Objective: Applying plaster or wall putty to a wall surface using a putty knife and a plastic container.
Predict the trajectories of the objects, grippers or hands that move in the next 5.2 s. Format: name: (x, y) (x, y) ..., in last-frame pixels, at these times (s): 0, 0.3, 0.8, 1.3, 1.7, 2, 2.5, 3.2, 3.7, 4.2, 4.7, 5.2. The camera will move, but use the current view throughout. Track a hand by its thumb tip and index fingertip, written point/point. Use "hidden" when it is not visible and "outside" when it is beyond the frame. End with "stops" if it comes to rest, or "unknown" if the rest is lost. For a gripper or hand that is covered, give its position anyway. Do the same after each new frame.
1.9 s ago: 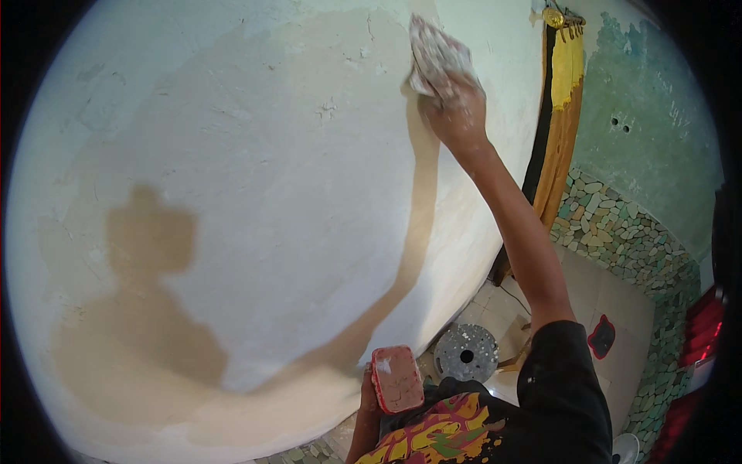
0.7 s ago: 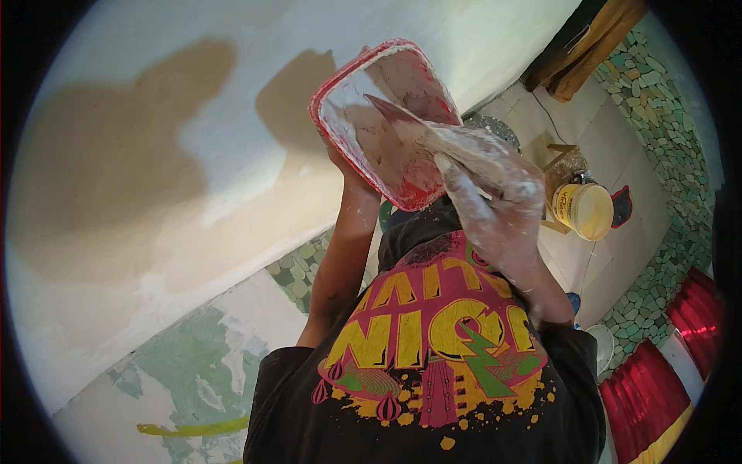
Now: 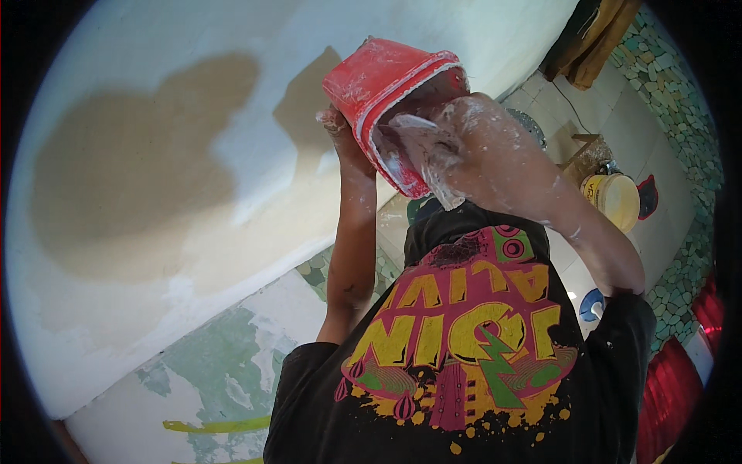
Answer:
red plastic putty container: (392, 107) (399, 115) (389, 122) (406, 151) (399, 152) (407, 154) (427, 139) (435, 137) (430, 141) (436, 144) (442, 147) (443, 149)
plaster-covered red putty knife: (423, 151) (409, 156) (471, 163) hidden hidden hidden hidden hidden hidden hidden hidden hidden
left hand: (313, 125)/(357, 69) (328, 113)/(374, 82) (333, 109)/(381, 83) (362, 136)/(400, 117) (354, 138)/(386, 118) (360, 140)/(395, 121) (384, 115)/(421, 105) (384, 113)/(437, 101) (380, 116)/(434, 105) unknown
right hand: (431, 158)/(432, 126) (417, 156)/(407, 137) (492, 164)/(483, 139) unknown

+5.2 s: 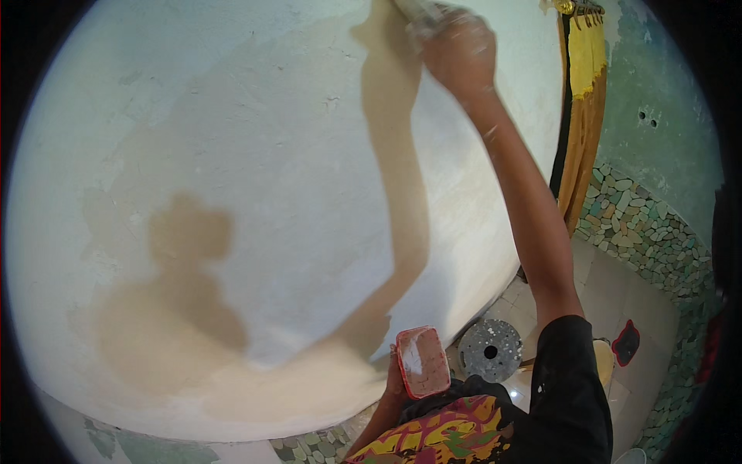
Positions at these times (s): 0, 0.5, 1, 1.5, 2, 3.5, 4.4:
plaster-covered red putty knife: (417, 12) (380, 50) (385, 77) (421, 68) (365, 115) outside outside
right hand: (406, 34)/(413, 20) (394, 78)/(376, 53) (408, 103)/(386, 85) (457, 75)/(434, 66) (403, 110)/(374, 103) (372, 19)/outside outside

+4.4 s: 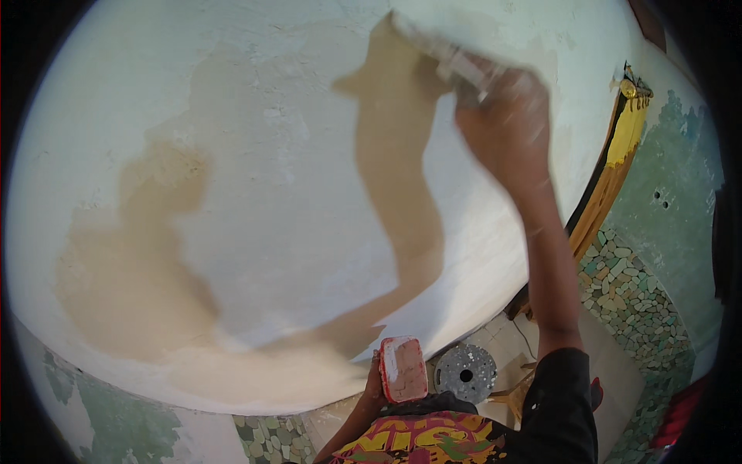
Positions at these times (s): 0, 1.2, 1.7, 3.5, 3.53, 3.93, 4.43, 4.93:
red plastic putty container: (403, 370) (395, 371) (397, 374) (371, 383) (371, 383) (372, 382) (371, 380) (370, 375)
plaster-covered red putty knife: (443, 56) (299, 167) (306, 186) (313, 209) (314, 187) (342, 227) (309, 151) (252, 200)
left hand: (375, 349)/(406, 345) (364, 355)/(397, 347) (364, 358)/(398, 349) (338, 371)/(368, 358) (338, 371)/(368, 358) (339, 370)/(368, 357) (339, 369)/(369, 357) (336, 362)/(367, 350)
right hand: (456, 96)/(429, 59) (344, 169)/(298, 157) (347, 190)/(300, 176) (355, 226)/(310, 207) (360, 217)/(312, 193) (360, 251)/(327, 216) (330, 185)/(288, 146) (284, 205)/(251, 186)

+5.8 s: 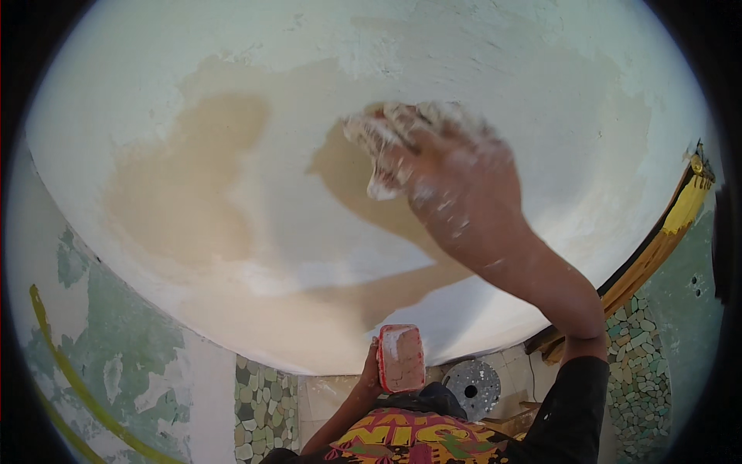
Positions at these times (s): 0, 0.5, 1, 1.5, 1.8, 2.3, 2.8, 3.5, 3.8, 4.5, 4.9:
red plastic putty container: (401, 358) (403, 361) (404, 362) (405, 363) (404, 362) (410, 362) (413, 365) stops
plaster-covered red putty knife: (392, 143) (424, 136) (391, 101) (410, 112) (376, 54) (414, 75) (326, 109) (451, 57) (435, 216) (523, 71) (492, 119)
left hand: (373, 337)/(407, 335) (374, 339)/(408, 335) (376, 341)/(410, 338) (375, 343)/(408, 338) (374, 343)/(408, 338) (382, 341)/(414, 336) (385, 343)/(420, 340) (390, 344)/(421, 341) (391, 344)/(422, 343) (387, 346)/(417, 345) (394, 343)/(424, 345)
right hand: (391, 170)/(377, 126) (425, 179)/(410, 153) (403, 116)/(375, 97) (414, 132)/(397, 109) (391, 90)/(373, 59) (450, 119)/(399, 83) (347, 141)/(310, 128) (482, 89)/(448, 70) (437, 241)/(410, 217) (548, 102)/(524, 71) (522, 159)/(489, 126)

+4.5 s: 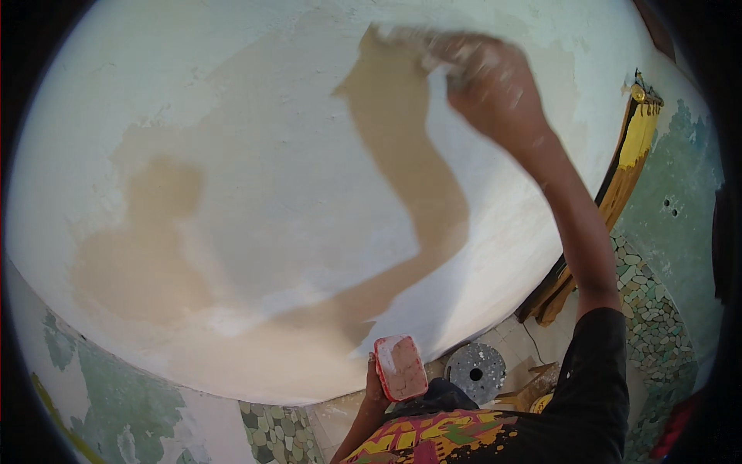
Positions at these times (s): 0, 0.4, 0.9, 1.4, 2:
red plastic putty container: (401, 368) (406, 367) (397, 365) (405, 365) (431, 347)
plaster-covered red putty knife: (420, 46) (397, 100) (427, 214) (525, 115) (539, 80)
left hand: (371, 353)/(401, 344) (377, 349)/(407, 342) (371, 350)/(398, 342) (381, 350)/(407, 343) (410, 329)/(436, 325)
right hand: (451, 68)/(420, 47) (438, 129)/(394, 107) (431, 244)/(411, 215) (531, 136)/(518, 110) (544, 99)/(535, 77)

